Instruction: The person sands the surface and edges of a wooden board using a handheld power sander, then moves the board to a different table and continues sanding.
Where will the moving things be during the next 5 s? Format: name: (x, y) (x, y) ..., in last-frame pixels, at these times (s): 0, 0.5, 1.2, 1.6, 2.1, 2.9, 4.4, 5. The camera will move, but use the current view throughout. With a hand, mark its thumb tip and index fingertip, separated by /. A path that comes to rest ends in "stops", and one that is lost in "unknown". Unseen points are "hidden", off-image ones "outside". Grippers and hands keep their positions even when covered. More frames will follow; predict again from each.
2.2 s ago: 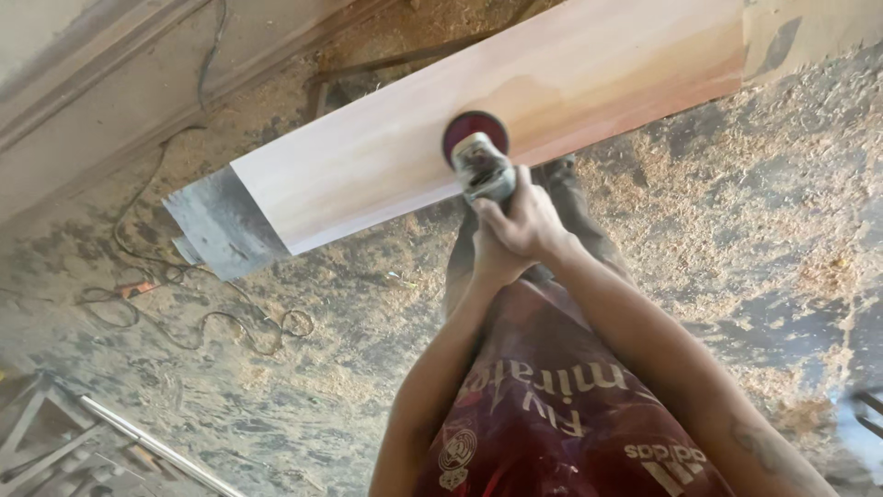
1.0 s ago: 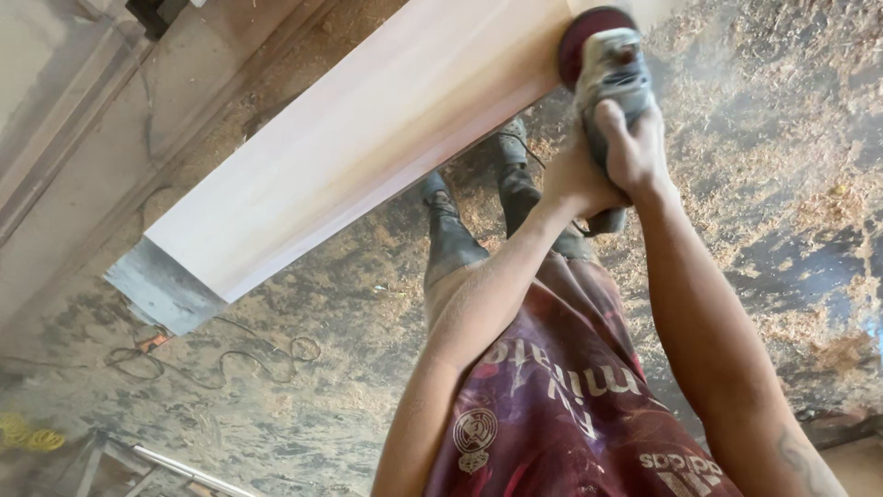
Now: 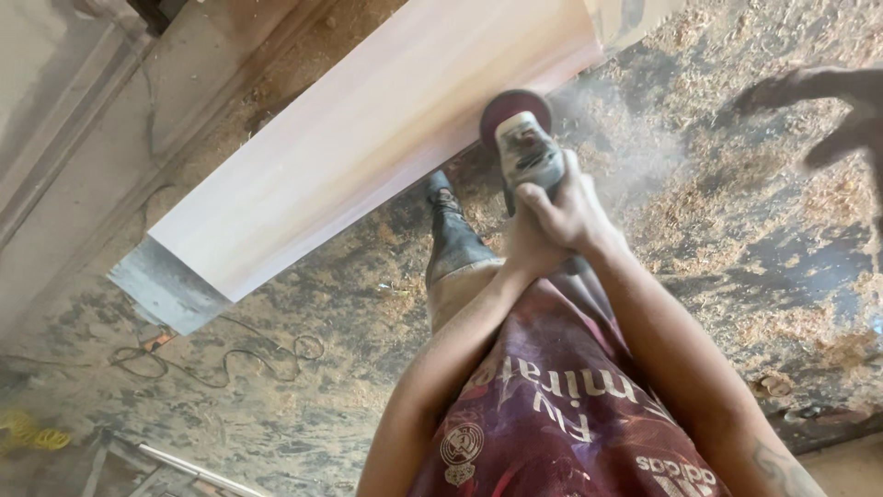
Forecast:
handheld power sander with red disc: (528, 152) (645, 97) (564, 124) (607, 74) (525, 126) (407, 127) (526, 70) (403, 195)
left hand: (583, 222)/(552, 178) (635, 212)/(604, 125) (614, 202)/(565, 150) (637, 188)/(579, 111) (596, 208)/(553, 154) (467, 226)/(421, 164) (577, 193)/(522, 119) (481, 255)/(430, 209)
right hand: (524, 187)/(548, 153) (634, 125)/(629, 108) (561, 157)/(576, 127) (599, 107)/(603, 89) (527, 163)/(548, 126) (395, 159)/(410, 127) (517, 104)/(526, 84) (404, 227)/(420, 189)

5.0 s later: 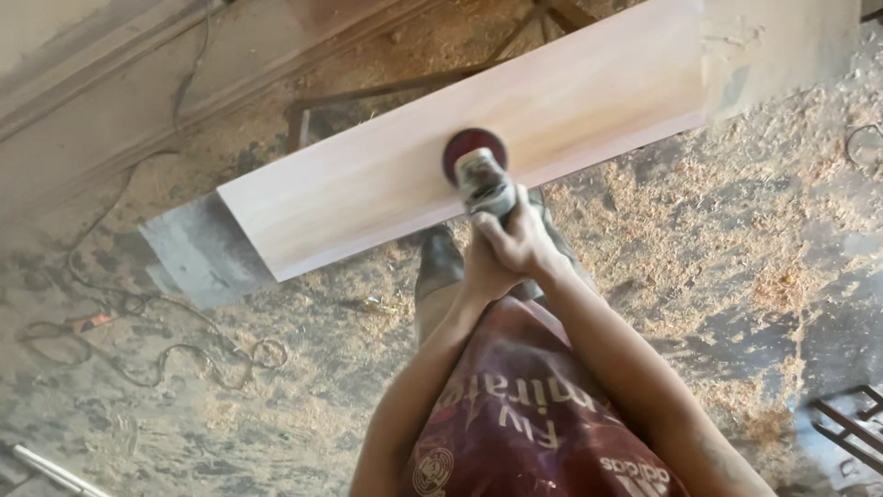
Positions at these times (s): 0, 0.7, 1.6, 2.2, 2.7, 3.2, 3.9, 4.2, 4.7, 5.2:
handheld power sander with red disc: (484, 184) (663, 158) (271, 264) (555, 219) (736, 250) (623, 213) (245, 230) (239, 236) (239, 254) (219, 255)
pale smooth wooden board: (469, 149) (469, 149) (469, 149) (469, 149) (469, 149) (469, 149) (469, 149) (469, 149) (469, 149) (501, 194)
left hand: (543, 257)/(503, 204) (638, 272)/(611, 184) (350, 303)/(306, 272) (587, 321)/(557, 251) (681, 324)/(673, 269) (590, 332)/(580, 263) (294, 290)/(265, 289) (284, 285)/(252, 290) (284, 297)/(231, 307) (319, 253)/(278, 265)
right hand: (484, 213)/(500, 182) (656, 183)/(649, 168) (270, 296)/(298, 257) (546, 257)/(559, 230) (698, 265)/(720, 252) (602, 278)/(614, 238) (517, 253)/(539, 222) (527, 242)/(551, 214) (673, 226)/(707, 218) (710, 163)/(784, 163)

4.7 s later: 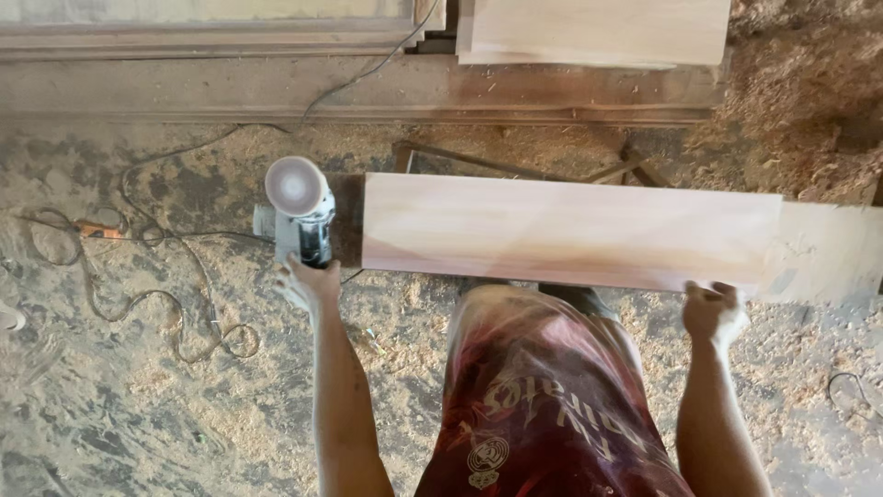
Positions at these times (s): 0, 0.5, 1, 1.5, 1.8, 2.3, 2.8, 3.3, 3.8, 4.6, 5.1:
pale smooth wooden board: (566, 233) (577, 227) (582, 205) (621, 199) (657, 154) (608, 71) (573, 32) (591, 19) stops
left hand: (336, 267)/(284, 258) (398, 232)/(350, 233) (380, 207)/(343, 219) (429, 154)/(402, 161) (462, 102)/(432, 110) (440, 43)/(418, 62) (449, 3)/outside (482, 49)/(459, 50) (430, 254)/(428, 261) (431, 226)/(438, 219) (429, 224)/(440, 216)
right hand: (690, 289)/(712, 290) (719, 251)/(763, 266) (739, 219)/(759, 234) (803, 232)/(808, 244) (793, 151)/(802, 166) (729, 22)/(749, 29) outside (670, 62)/(688, 45) (605, 172)/(619, 163) (608, 190)/(631, 183) (607, 179)/(628, 174)

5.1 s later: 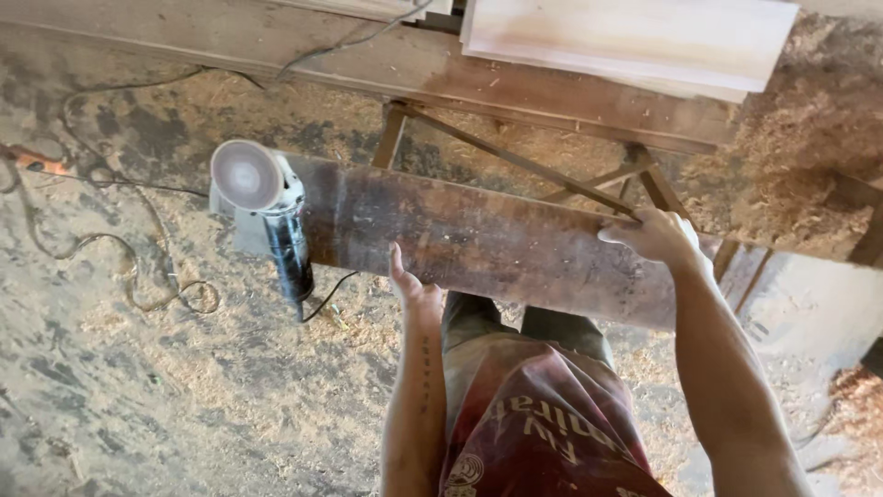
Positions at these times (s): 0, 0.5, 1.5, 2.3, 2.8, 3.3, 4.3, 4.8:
left hand: (392, 245)/(407, 234) (402, 240)/(410, 236) (430, 165)/(378, 164) (418, 149)/(366, 146) unknown
right hand: (600, 237)/(623, 231) (616, 239)/(646, 236) outside/(625, 27) (707, 69)/(728, 38) (707, 426)/(704, 427) outside (826, 452)/(832, 476) (813, 484)/outside

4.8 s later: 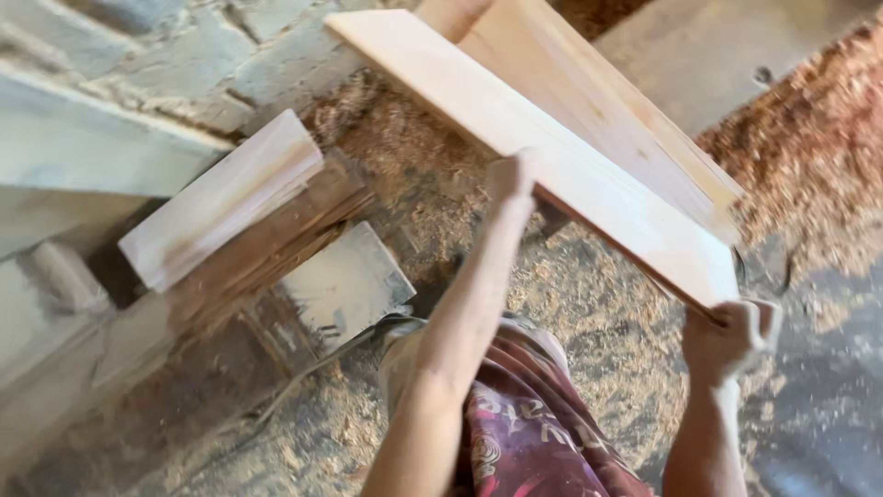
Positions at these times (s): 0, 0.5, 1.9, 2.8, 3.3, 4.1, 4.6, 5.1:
handheld power sander with red disc: (113, 473) (113, 473) (113, 473) outside outside (464, 388) (497, 381) (334, 403)
tan wooden board with ridged saw marks: (552, 166) (406, 287) (310, 374) (421, 345) stops
left hand: (537, 154)/(537, 163) (406, 318)/(402, 302) (147, 466)/outside outside outside (519, 409)/(478, 376) (558, 435)/(502, 350) (438, 403)/(371, 395)
right hand: (703, 306)/(715, 327) (588, 334)/(588, 327) (463, 279)/(469, 251) (453, 330)/(465, 295) (363, 411)/(359, 390) (511, 335)/(470, 335) (555, 329)/(510, 326) (387, 370)/(385, 364)

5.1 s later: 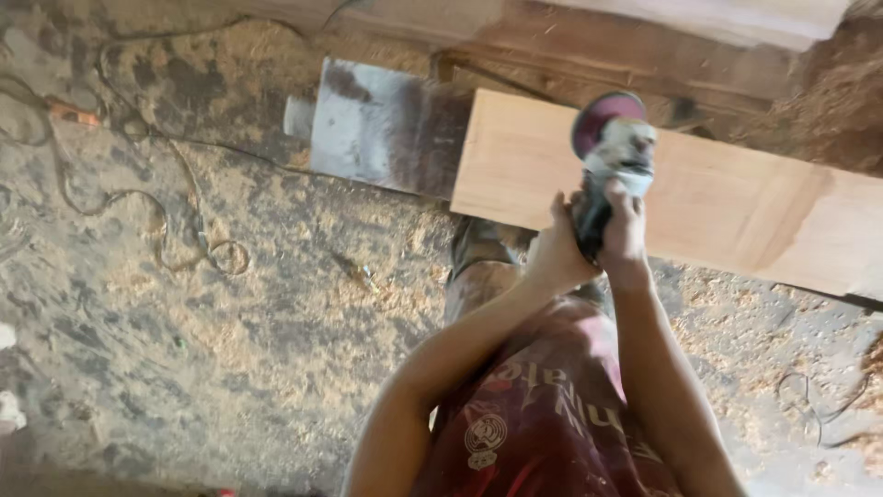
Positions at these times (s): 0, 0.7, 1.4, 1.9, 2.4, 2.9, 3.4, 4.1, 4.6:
handheld power sander with red disc: (617, 168) (590, 179) (691, 201) (680, 192) (522, 159) (571, 181) (648, 197) (770, 235) (692, 220)
left hand: (608, 255)/(557, 187) (602, 273)/(568, 215) (682, 289)/(651, 234) (657, 287)/(633, 223) (539, 249)/(509, 190) (582, 275)/(554, 204) (642, 293)/(613, 227) (731, 325)/(711, 256) (692, 310)/(668, 241)
right hand: (609, 185)/(599, 177) (580, 197)/(568, 202) (678, 214)/(658, 217) (669, 209)/(648, 212) (515, 176)/(508, 183) (566, 196)/(554, 200) (636, 213)/(618, 219) (750, 251)/(727, 249) (682, 240)/(668, 240)

